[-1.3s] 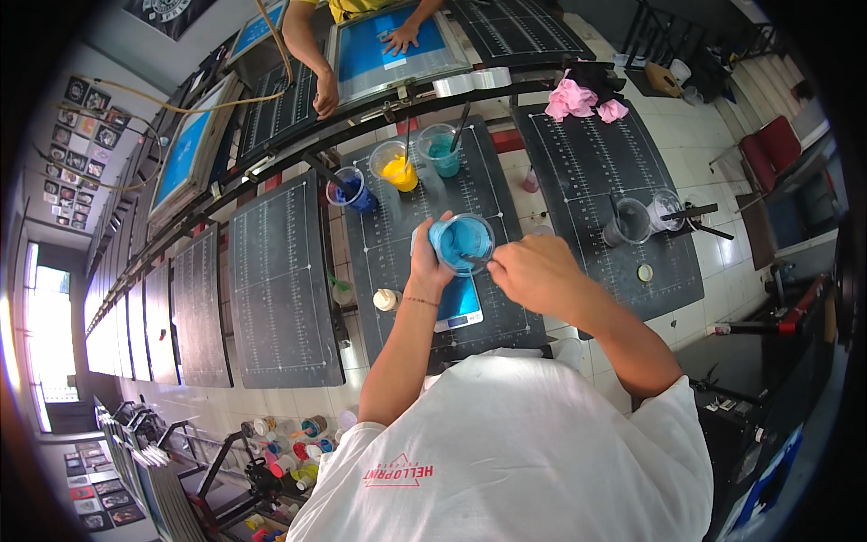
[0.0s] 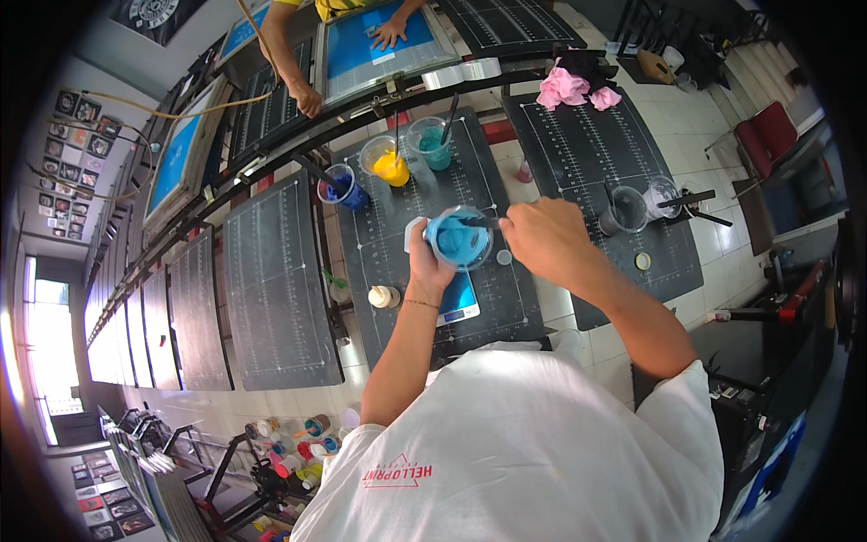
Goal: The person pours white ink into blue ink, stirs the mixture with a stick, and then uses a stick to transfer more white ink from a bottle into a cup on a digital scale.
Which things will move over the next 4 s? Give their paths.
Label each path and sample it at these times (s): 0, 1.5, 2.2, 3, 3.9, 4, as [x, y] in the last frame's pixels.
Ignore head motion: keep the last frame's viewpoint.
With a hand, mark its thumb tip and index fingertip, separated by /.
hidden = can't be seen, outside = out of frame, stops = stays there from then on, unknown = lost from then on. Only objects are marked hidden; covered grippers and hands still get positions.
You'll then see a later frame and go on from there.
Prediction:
flat dark stirring stick with light blue tip: [490, 222] [473, 247] [481, 249] [471, 254] [463, 265] [457, 256]
right hand: [496, 238]/[515, 250] [499, 246]/[504, 236] [500, 259]/[507, 254] [489, 256]/[505, 261] [483, 261]/[502, 268] [483, 260]/[499, 265]

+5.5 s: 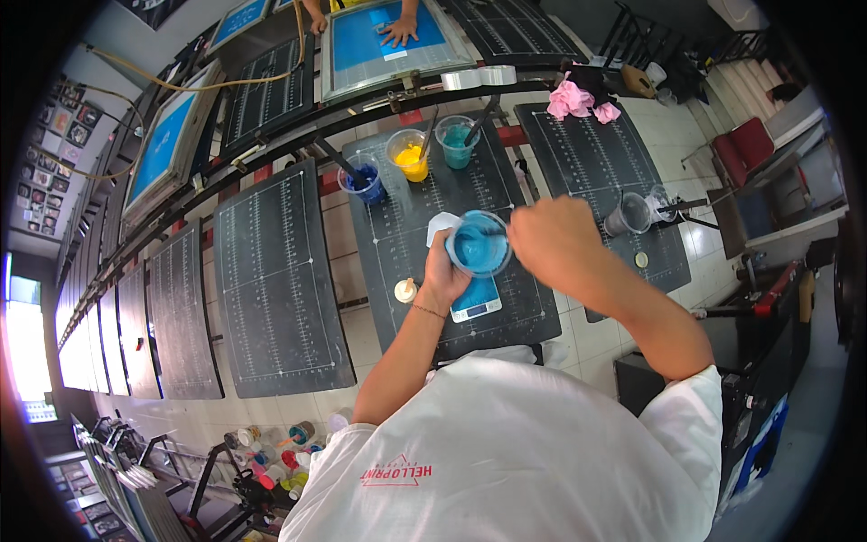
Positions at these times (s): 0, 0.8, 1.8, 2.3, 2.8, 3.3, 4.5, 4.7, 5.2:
clear plastic cup of light blue ink: [478, 244] [477, 245] [475, 251] [473, 248] [482, 242] [479, 245] [474, 252] [478, 262] [488, 259]
flat dark stirring stick with light blue tip: [501, 232] [493, 268] [489, 268] [506, 233] [515, 241] [507, 271] [523, 258] [532, 249] [533, 256]
right hand: [520, 252]/[524, 249] [519, 256]/[528, 257] [518, 251]/[530, 257] [517, 252]/[533, 263] [518, 255]/[535, 263] [525, 261]/[543, 273] [538, 258]/[540, 259] [546, 243]/[539, 248] [531, 269]/[530, 267]

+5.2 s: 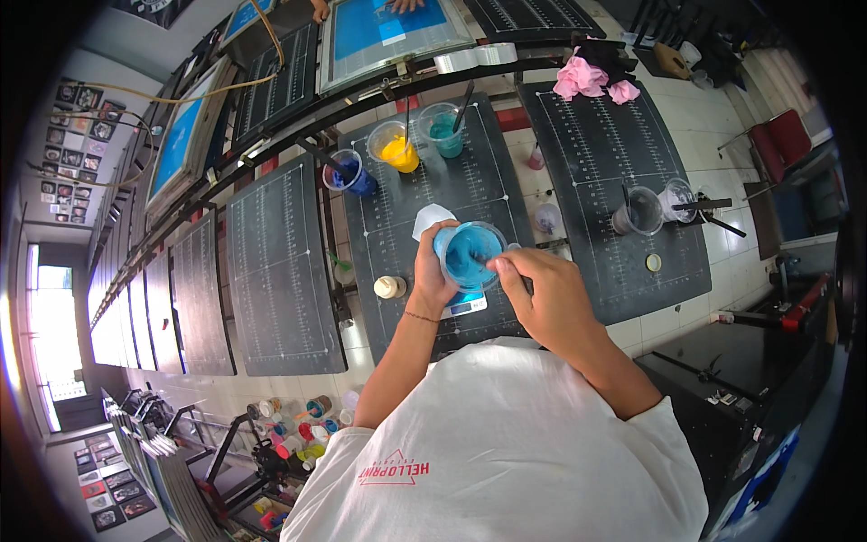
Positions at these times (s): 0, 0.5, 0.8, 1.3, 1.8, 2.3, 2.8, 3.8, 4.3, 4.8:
clear plastic cup of light blue ink: [471, 255] [466, 244] [465, 244] [468, 241] [464, 241] [462, 241] [456, 240] [472, 245] [455, 234] [464, 231]
flat dark stirring stick with light blue tip: [493, 264] [495, 247] [490, 259] [488, 260] [483, 269] [480, 265] [493, 240] [491, 244] [491, 233] [506, 229]
left hand: [437, 223]/[457, 224] [428, 220]/[445, 218] [424, 218]/[443, 215] [424, 216]/[443, 213] [425, 215]/[442, 212] [427, 214]/[446, 212] [423, 216]/[444, 213] [440, 215]/[469, 215] [414, 213]/[441, 203] [424, 210]/[447, 206]
right hand: [486, 279]/[491, 275] [508, 262]/[505, 262] [503, 267]/[501, 268] [505, 260]/[504, 263] [509, 250]/[512, 260] [501, 255]/[508, 262] [500, 249]/[507, 260] [496, 259]/[497, 249] [508, 251]/[507, 247] [511, 243]/[508, 239]

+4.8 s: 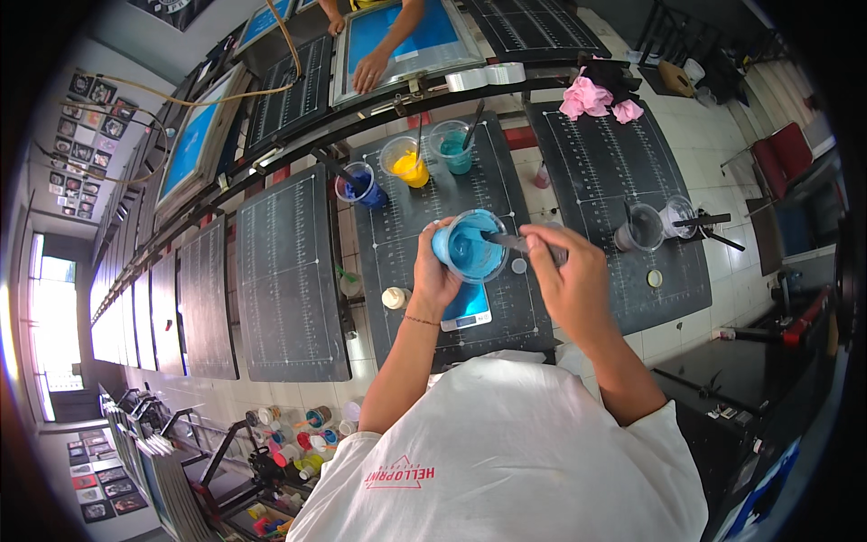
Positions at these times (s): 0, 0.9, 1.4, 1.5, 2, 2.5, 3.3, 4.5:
clear plastic cup of light blue ink: [471, 245] [465, 245] [474, 266] [475, 274] [464, 247] [478, 242] [480, 232] [478, 251]
flat dark stirring stick with light blue tip: [513, 243] [487, 281] [494, 286] [488, 296] [497, 259] [496, 278] [493, 269] [502, 261]
left hand: [433, 224]/[456, 220] [421, 219]/[446, 214] [463, 241]/[492, 250] [468, 246]/[495, 256] [421, 215]/[450, 210] [457, 232]/[489, 237] [433, 213]/[460, 209] [435, 225]/[461, 224]
right hand: [518, 256]/[515, 252] [500, 280]/[497, 272] [517, 314]/[501, 305] [515, 321]/[494, 313] [506, 268]/[513, 269] [521, 302]/[512, 290] [503, 270]/[508, 266] [509, 263]/[514, 257]

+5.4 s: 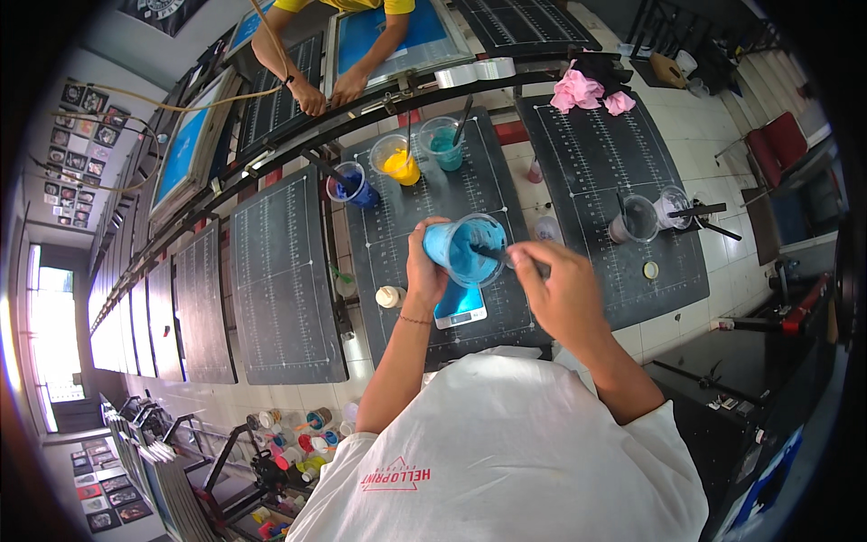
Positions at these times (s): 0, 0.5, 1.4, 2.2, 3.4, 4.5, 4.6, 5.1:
clear plastic cup of light blue ink: [469, 249] [462, 250] [462, 253] [460, 255] [461, 260] [499, 250] [495, 251] [499, 245]
flat dark stirring stick with light blue tip: [500, 255] [500, 266] [512, 248] [494, 264] [500, 261] [513, 253] [522, 241] [528, 236]
left hand: [417, 225]/[445, 222] [417, 226]/[443, 221] [417, 225]/[446, 222] [418, 228]/[443, 220] [438, 237]/[466, 225] [456, 236]/[486, 233] stops
right hand: [522, 250]/[519, 246] [525, 253]/[519, 253] [525, 245]/[521, 245] [521, 249]/[516, 246] [516, 257]/[519, 260] [523, 244]/[528, 246] [515, 255]/[524, 259] [533, 232]/[541, 241]

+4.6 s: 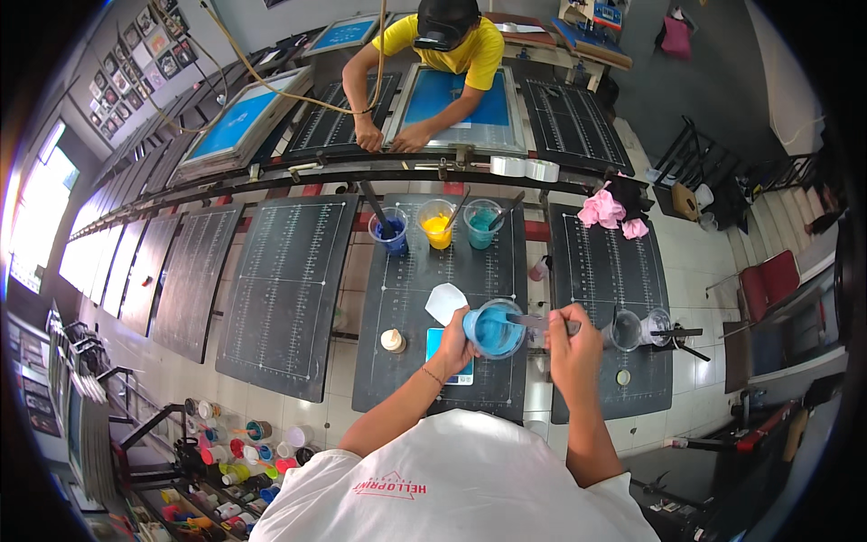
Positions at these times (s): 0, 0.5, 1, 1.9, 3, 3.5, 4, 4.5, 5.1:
flat dark stirring stick with light blue tip: [534, 322] [536, 320] [528, 326] [534, 319] [503, 347] [513, 336] [527, 323] [524, 314] [515, 332]
right hand: [526, 332]/[530, 338] [543, 318]/[546, 327] [528, 328]/[531, 334] [535, 317]/[534, 322] [527, 323]/[531, 328] [521, 329]/[525, 336] [525, 322]/[529, 327] [527, 316]/[532, 323] [521, 328]/[527, 330]

